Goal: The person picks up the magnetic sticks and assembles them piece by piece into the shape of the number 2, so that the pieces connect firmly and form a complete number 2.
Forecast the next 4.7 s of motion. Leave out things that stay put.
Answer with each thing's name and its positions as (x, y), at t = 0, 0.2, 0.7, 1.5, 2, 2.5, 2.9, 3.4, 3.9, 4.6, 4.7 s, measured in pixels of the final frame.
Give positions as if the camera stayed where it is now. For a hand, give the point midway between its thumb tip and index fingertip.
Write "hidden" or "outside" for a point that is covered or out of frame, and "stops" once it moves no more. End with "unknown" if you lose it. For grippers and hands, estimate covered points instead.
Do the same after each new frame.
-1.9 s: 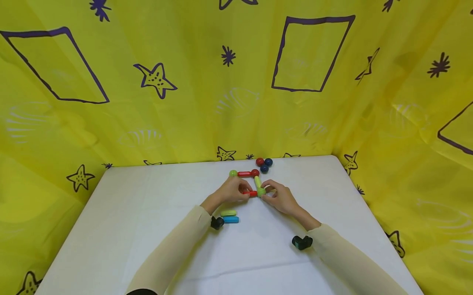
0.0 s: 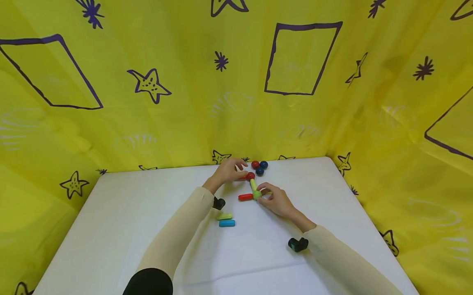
dark blue magnetic ball: (259, 171) (259, 171) (259, 171) (261, 171) (258, 169) (246, 171) (230, 179) (228, 193) stops
left hand: (251, 171) (256, 170) (263, 169) (265, 171) (263, 170) (251, 172) (236, 181) (232, 194) stops

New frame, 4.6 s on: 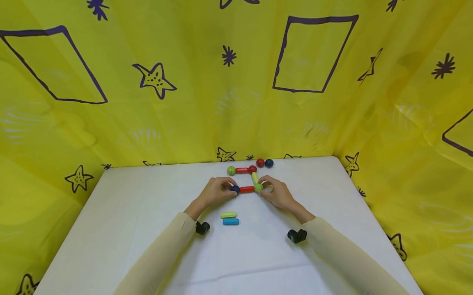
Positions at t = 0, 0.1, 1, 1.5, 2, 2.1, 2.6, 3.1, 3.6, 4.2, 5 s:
light green magnetic stick: (228, 215) (228, 215) (228, 215) (228, 215) (228, 215) (228, 215) (227, 214) (230, 211) (238, 206) (246, 205) (238, 196)
right hand: (262, 188) (261, 188) (259, 185) (239, 204) (229, 215) (228, 216) (228, 217) (230, 213) (240, 207) (248, 204) (242, 194)

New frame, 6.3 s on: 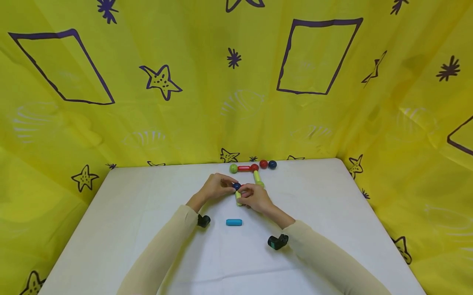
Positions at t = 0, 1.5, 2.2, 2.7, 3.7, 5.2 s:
dark blue magnetic ball: (273, 165) (273, 165) (273, 165) (272, 164) (273, 165) (256, 195)
right hand: (241, 197) (274, 177) (278, 165) (277, 164) (277, 165) (259, 197)

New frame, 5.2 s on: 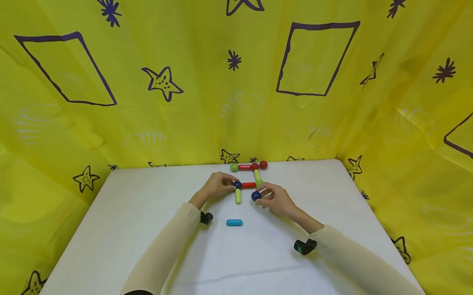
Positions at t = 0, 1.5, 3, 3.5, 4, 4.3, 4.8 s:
dark blue magnetic ball: (256, 196) (240, 206) stops
right hand: (259, 197) (242, 207) (244, 219) (235, 225) (234, 226) (235, 226) (241, 218)

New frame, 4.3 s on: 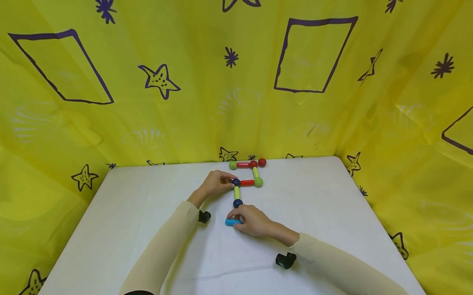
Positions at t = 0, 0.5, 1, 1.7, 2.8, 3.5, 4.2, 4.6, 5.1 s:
light blue magnetic stick: (234, 222) (238, 214) (244, 210) (256, 201) (250, 203) stops
right hand: (234, 223) (239, 216) (246, 211) (257, 204) (251, 204) (251, 205) (255, 193) (263, 174) (269, 163)

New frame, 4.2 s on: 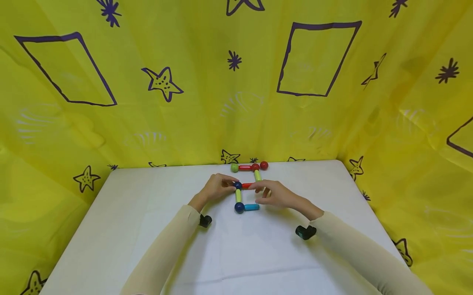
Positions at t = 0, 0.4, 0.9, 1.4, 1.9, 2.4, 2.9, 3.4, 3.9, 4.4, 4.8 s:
red magnetic ball: (264, 166) (264, 166) (264, 166) (264, 165) (264, 165) (265, 168) (268, 173) (270, 185) (268, 197) (266, 203) (266, 204)
right hand: (256, 196) (265, 177) (271, 167) (268, 166) (267, 165) (268, 168) (273, 175) (275, 187) (272, 199) (270, 206) (270, 206)

